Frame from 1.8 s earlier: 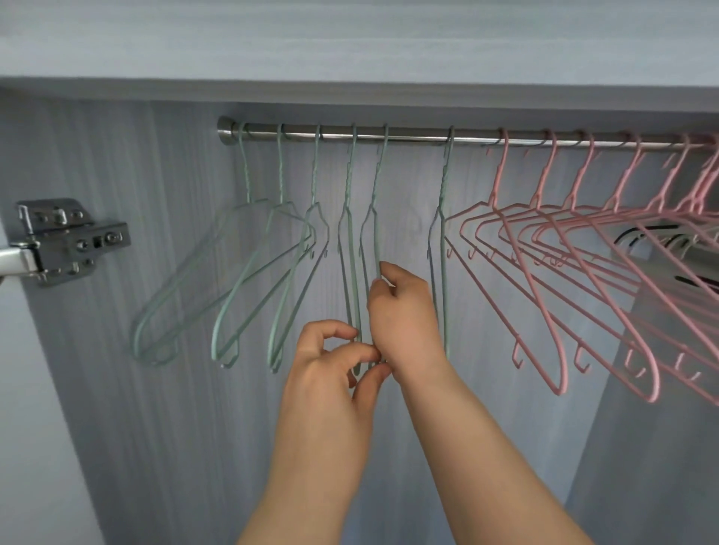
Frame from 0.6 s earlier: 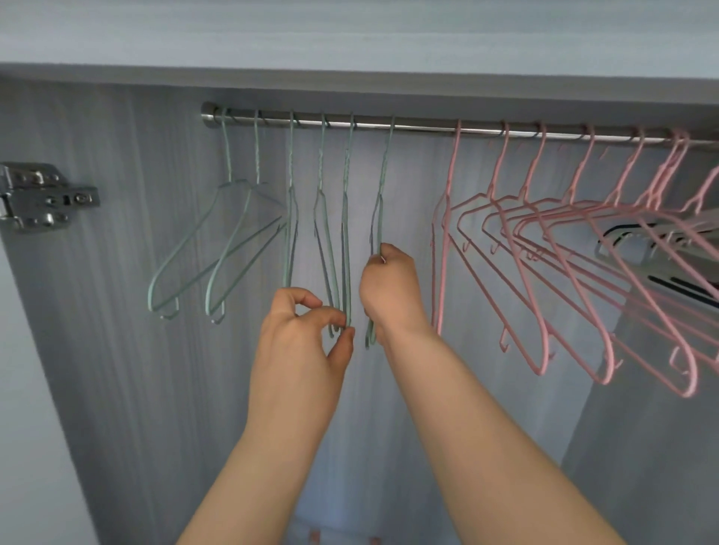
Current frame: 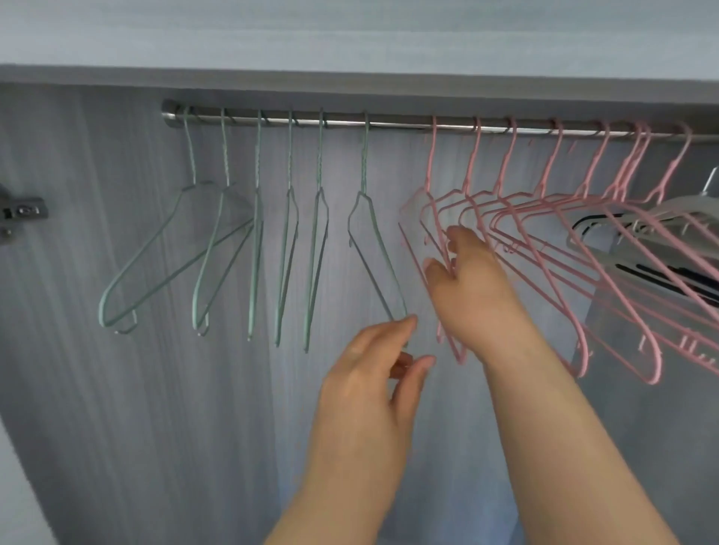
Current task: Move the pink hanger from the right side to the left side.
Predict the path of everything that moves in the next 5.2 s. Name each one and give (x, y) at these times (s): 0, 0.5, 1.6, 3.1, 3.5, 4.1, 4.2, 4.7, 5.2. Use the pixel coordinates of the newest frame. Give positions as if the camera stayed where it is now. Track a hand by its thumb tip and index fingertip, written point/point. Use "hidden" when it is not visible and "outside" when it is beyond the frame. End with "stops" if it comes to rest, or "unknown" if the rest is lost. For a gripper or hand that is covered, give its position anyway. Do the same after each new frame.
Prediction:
pink wire hanger: (433, 253) (407, 247) (387, 256) stops
pink wire hanger: (477, 230) (477, 230) (459, 257) (415, 259) stops
pink wire hanger: (526, 261) (526, 261) (526, 261) (466, 257) (462, 264) stops
pink wire hanger: (575, 267) (575, 267) (575, 267) (575, 267) (567, 262) (512, 261) (509, 258) (476, 265) (476, 265)
pink wire hanger: (629, 261) (629, 261) (629, 261) (629, 261) (629, 261) (629, 261) (629, 261) (603, 268) (556, 260)
left hand: (434, 354)/(426, 313) (436, 361)/(439, 341) (488, 373)/(496, 357) (499, 377)/(510, 354) (596, 447)/(583, 398) (593, 370)/(597, 349) (588, 367)/(590, 347) outside/(691, 359) (658, 391)/(646, 355)
right hand: (429, 255)/(442, 221) (421, 276)/(418, 251) (481, 289)/(473, 262) (484, 266)/(479, 249) (617, 278)/(615, 248) (550, 299)/(539, 279) (545, 298)/(531, 278) (647, 297)/(625, 280) (599, 288)/(580, 295)

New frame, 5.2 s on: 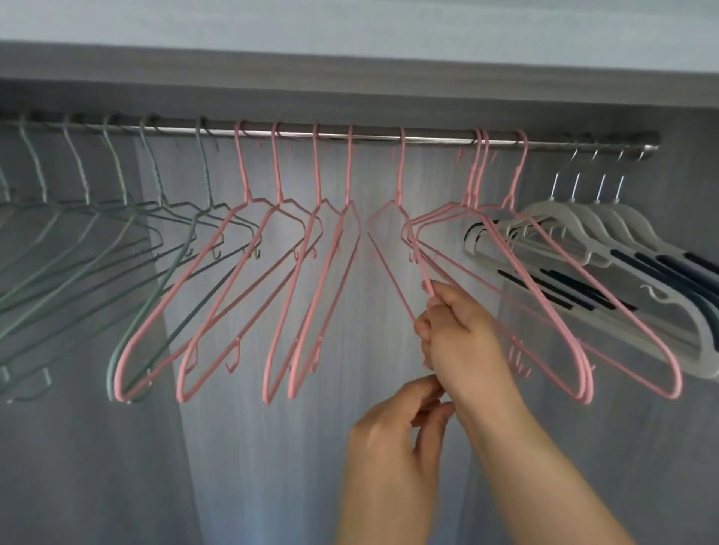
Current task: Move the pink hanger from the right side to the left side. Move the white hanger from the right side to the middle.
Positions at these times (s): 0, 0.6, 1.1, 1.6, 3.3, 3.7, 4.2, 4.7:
pink wire hanger: (409, 270) (384, 277) stops
pink wire hanger: (500, 279) (480, 280) (452, 270) (433, 277) (540, 292) stops
pink wire hanger: (511, 279) (494, 280) (523, 268) (503, 282) (581, 297) stops
pink wire hanger: (564, 283) (564, 283) (564, 283) (564, 283) (538, 280) (588, 282) (609, 296) (609, 296)
white hanger with navy grips: (584, 275) (584, 275) (584, 275) (584, 275) (584, 275) (584, 275) (604, 274) (591, 278)
left hand: (461, 414)/(459, 372) (592, 419)/(559, 341) (500, 382)/(511, 378) (528, 429)/(489, 339) (715, 471)/(676, 407) (669, 400)/(640, 329) outside outside/(660, 350)
right hand: (433, 299)/(412, 308) (523, 318)/(511, 269) (470, 281)/(482, 311) (529, 265)/(524, 228) (555, 300)/(526, 297) (604, 283)/(577, 288) (665, 275)/(652, 243) (625, 308)/(603, 282)

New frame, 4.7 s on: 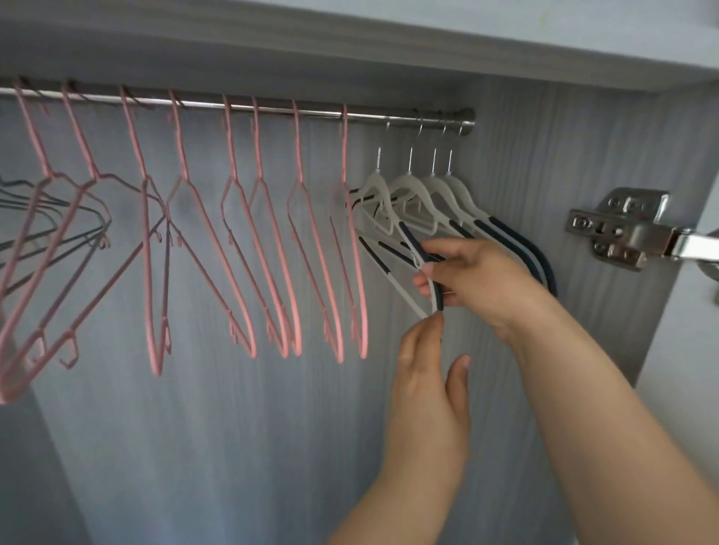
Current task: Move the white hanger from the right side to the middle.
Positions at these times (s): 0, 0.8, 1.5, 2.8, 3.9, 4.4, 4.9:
pink wire hanger: (349, 253) (349, 253) (349, 253) (349, 253) (332, 240) (330, 244) (341, 249)
white hanger with navy grips: (436, 227) (433, 238) (417, 236) (418, 230) stops
left hand: (477, 351)/(445, 302) (529, 389)/(510, 326) (504, 403)/(479, 331) (486, 402)/(470, 330) (353, 353)/(350, 292) (365, 363)/(345, 301) (462, 332)/(438, 277)
right hand: (424, 267)/(415, 246) (454, 240)/(465, 221) (427, 234)/(409, 246) (468, 212)/(469, 219) (348, 273)/(341, 220) (333, 264)/(343, 218) (426, 231)/(431, 244)

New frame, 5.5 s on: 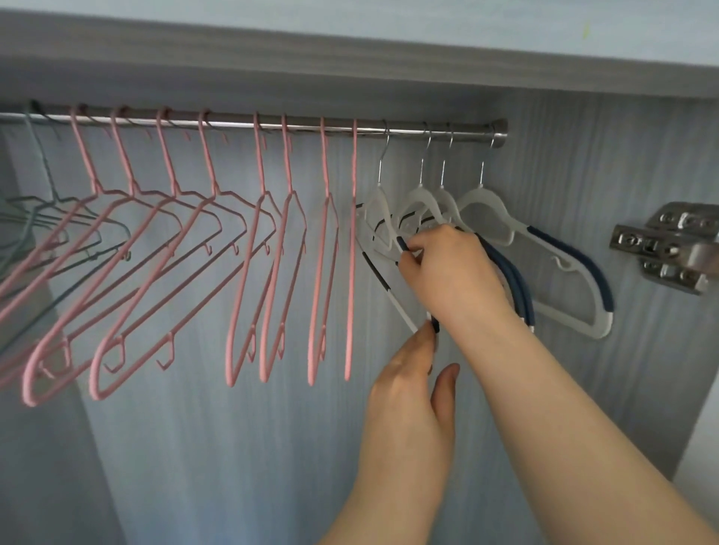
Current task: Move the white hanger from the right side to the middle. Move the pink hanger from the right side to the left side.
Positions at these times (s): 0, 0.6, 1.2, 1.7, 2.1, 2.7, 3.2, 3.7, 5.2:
pink wire hanger: (253, 270) (253, 270) (253, 270) (253, 270) (253, 270) (253, 270) (253, 270) (253, 270) (233, 262)
white hanger with navy grips: (393, 249) (405, 259) stops
white hanger with navy grips: (436, 222) (452, 255) (451, 259) (455, 259) (450, 258) (447, 257) (412, 250) (429, 247) (356, 244)
white hanger with navy grips: (458, 222) (483, 244) (472, 249) (479, 245) (470, 241) (471, 234) (471, 243) stops
left hand: (456, 358)/(439, 301) (574, 378)/(525, 303) (548, 393)/(536, 312) (552, 405)/(538, 323) (543, 414)/(528, 336) (550, 437)/(511, 364) (517, 426)/(440, 340) (492, 452)/(435, 358) outside
right hand: (414, 247)/(416, 271) (514, 241)/(498, 229) (499, 263)/(486, 259) (511, 261)/(499, 259) (512, 262)/(500, 258) (471, 225)/(474, 247) (412, 252)/(401, 271) (435, 249)/(429, 244) (253, 267)/(272, 242)

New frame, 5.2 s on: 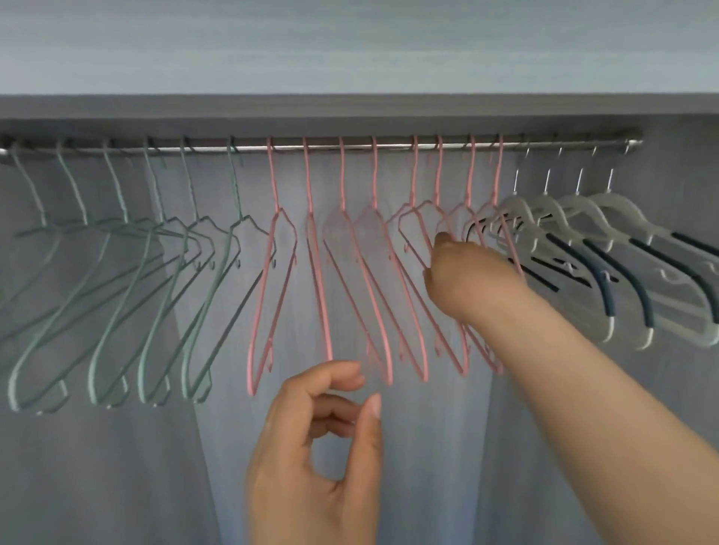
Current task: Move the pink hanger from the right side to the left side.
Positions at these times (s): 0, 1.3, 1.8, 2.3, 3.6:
pink wire hanger: (427, 270) (420, 268) (425, 250) stops
left hand: (387, 404)/(378, 375) (373, 407)/(361, 360) (298, 405)/(277, 341) (289, 388)/(255, 325) (164, 411)/(150, 348)
right hand: (445, 274)/(447, 251) (424, 256)/(435, 256) (356, 285)/(345, 254) (358, 289)/(346, 245) (266, 249)/(318, 212)

